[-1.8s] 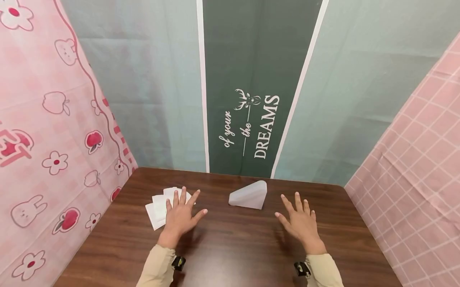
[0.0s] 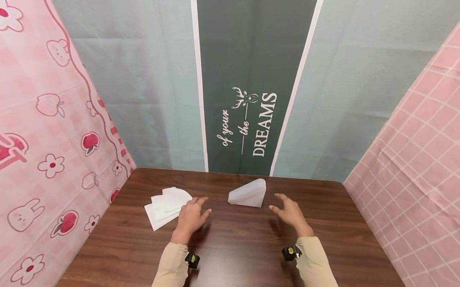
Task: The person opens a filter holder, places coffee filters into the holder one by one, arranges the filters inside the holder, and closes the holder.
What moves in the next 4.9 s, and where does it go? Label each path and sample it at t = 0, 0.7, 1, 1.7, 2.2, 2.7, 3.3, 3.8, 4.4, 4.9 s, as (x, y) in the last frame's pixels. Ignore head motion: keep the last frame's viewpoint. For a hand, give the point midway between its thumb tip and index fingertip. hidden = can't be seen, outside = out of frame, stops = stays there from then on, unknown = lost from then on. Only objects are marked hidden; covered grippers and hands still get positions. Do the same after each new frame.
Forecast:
translucent plastic filter holder: (249, 195) (249, 195) (248, 194) (248, 194) (248, 194) (249, 191) (249, 193) (251, 196) (250, 202) (248, 206)
right hand: (279, 202) (270, 196) (268, 193) (262, 194) (262, 194) (263, 192) (264, 194) (265, 198) (265, 204) (263, 209)

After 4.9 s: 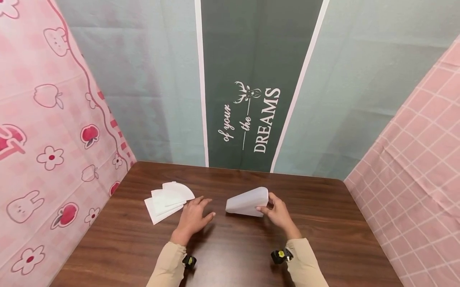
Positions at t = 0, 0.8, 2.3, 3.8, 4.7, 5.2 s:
translucent plastic filter holder: (249, 203) (243, 210) (243, 210) (246, 211) stops
left hand: (216, 209) (209, 214) (219, 209) (247, 208) (250, 207) (253, 207)

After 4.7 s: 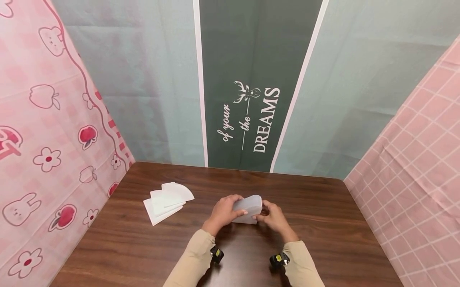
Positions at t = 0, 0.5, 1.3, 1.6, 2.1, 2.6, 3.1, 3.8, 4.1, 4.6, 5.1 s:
translucent plastic filter holder: (246, 210) (246, 211) (245, 210) (245, 210) (244, 211) (243, 212) (242, 212) (239, 213) stops
left hand: (250, 208) (253, 207) (249, 206) (246, 205) (241, 204) (237, 202) (233, 203) (224, 204) (221, 204) (216, 203) (209, 205)

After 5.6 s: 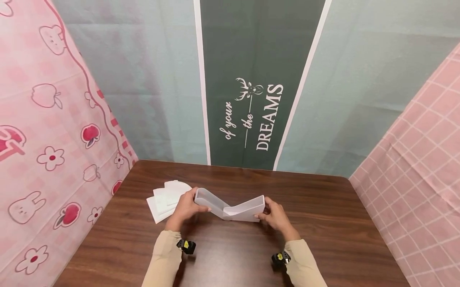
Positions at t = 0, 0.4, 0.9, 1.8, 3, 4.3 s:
left hand: (210, 204) (211, 203) (209, 199) (188, 194) (177, 189) (177, 191)

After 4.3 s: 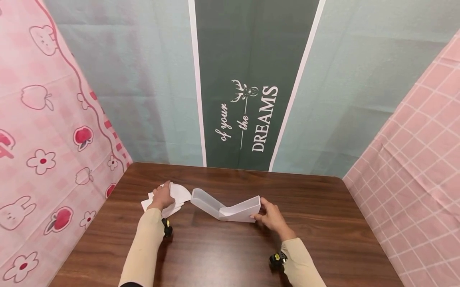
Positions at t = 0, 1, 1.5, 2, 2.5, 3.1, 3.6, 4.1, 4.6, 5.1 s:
white paper coffee filter: (178, 192) (176, 192) (175, 190) (174, 185) (177, 182) (181, 179) (186, 177) (192, 175) (201, 174) (209, 177)
left hand: (173, 193) (166, 197) (165, 192) (165, 183) (168, 182) (173, 182) (176, 179) (182, 176) (192, 175) (200, 177)

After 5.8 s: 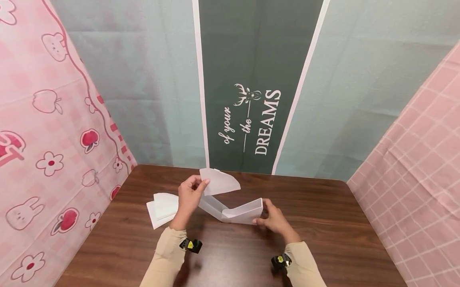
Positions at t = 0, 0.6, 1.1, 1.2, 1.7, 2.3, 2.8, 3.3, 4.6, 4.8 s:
white paper coffee filter: (218, 182) (228, 185) (233, 188) (235, 190) (233, 191) (237, 197) (240, 200) (239, 202) (238, 197) (238, 197)
left hand: (211, 182) (219, 187) (225, 191) (226, 191) (227, 191) (230, 193) (235, 197) (232, 198) stops
right hand: (261, 213) (263, 201) (258, 197) (258, 198) (259, 198) (262, 193) (258, 193) (255, 194) (261, 210) (261, 211)

